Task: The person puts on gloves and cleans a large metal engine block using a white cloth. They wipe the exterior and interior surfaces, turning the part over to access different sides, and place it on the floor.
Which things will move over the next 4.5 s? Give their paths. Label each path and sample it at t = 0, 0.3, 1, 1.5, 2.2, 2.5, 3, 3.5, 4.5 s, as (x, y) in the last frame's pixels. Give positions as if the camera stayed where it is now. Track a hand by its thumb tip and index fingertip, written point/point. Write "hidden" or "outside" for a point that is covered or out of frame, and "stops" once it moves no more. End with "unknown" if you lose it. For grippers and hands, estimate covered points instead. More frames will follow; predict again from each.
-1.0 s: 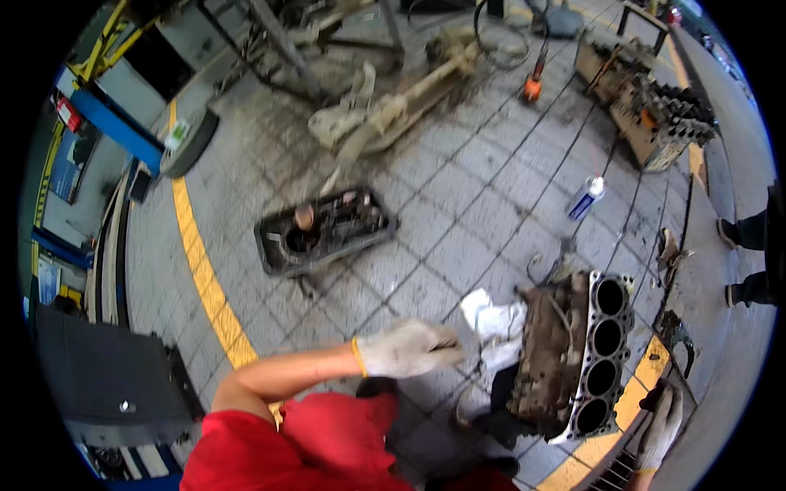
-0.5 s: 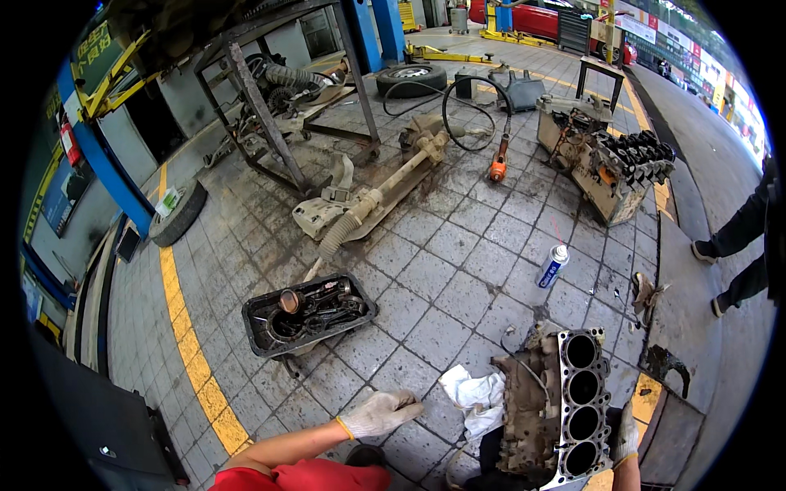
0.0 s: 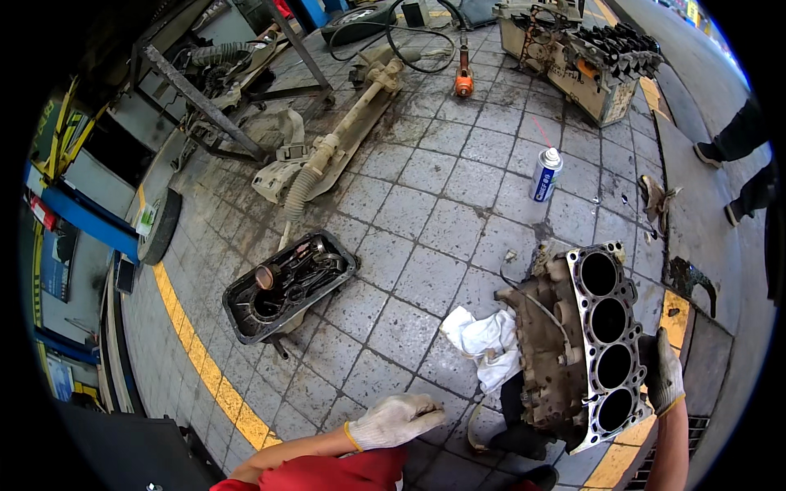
piston with connecting rod: (265, 286) (265, 286) (265, 286) (265, 286) (265, 286) (265, 286) (278, 263) (294, 236) (401, 317)
left hand: (438, 418)/(434, 413) (422, 402)/(422, 398) (414, 398)/(411, 398) (372, 353)/(372, 355) (290, 248)/(289, 239) (287, 245)/(280, 235) (291, 261)/(285, 260) (304, 244)/(299, 243) (338, 270)/(334, 263)
right hand: (663, 329)/(642, 343) (657, 345)/(639, 353) (661, 345)/(642, 352) (665, 346)/(643, 355) (665, 354)/(651, 357) (683, 358)/(681, 346) (683, 351)/(667, 353) (680, 354)/(674, 345) (676, 363)/(678, 349)

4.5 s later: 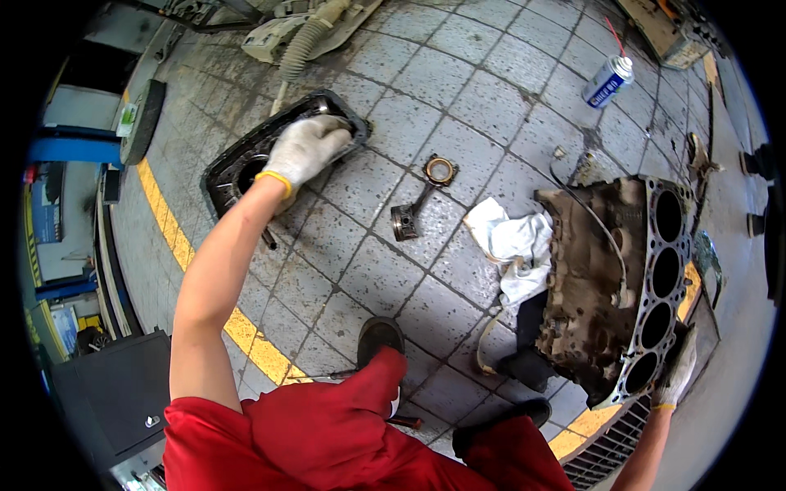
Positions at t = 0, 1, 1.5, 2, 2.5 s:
brown oil-stained piston with rod: hidden hidden hidden (285, 133) (526, 193)
left hand: (346, 136)/(341, 129) (255, 180)/(254, 175) (256, 173)/(251, 176) (267, 145)/(259, 147) (498, 208)/(478, 213)

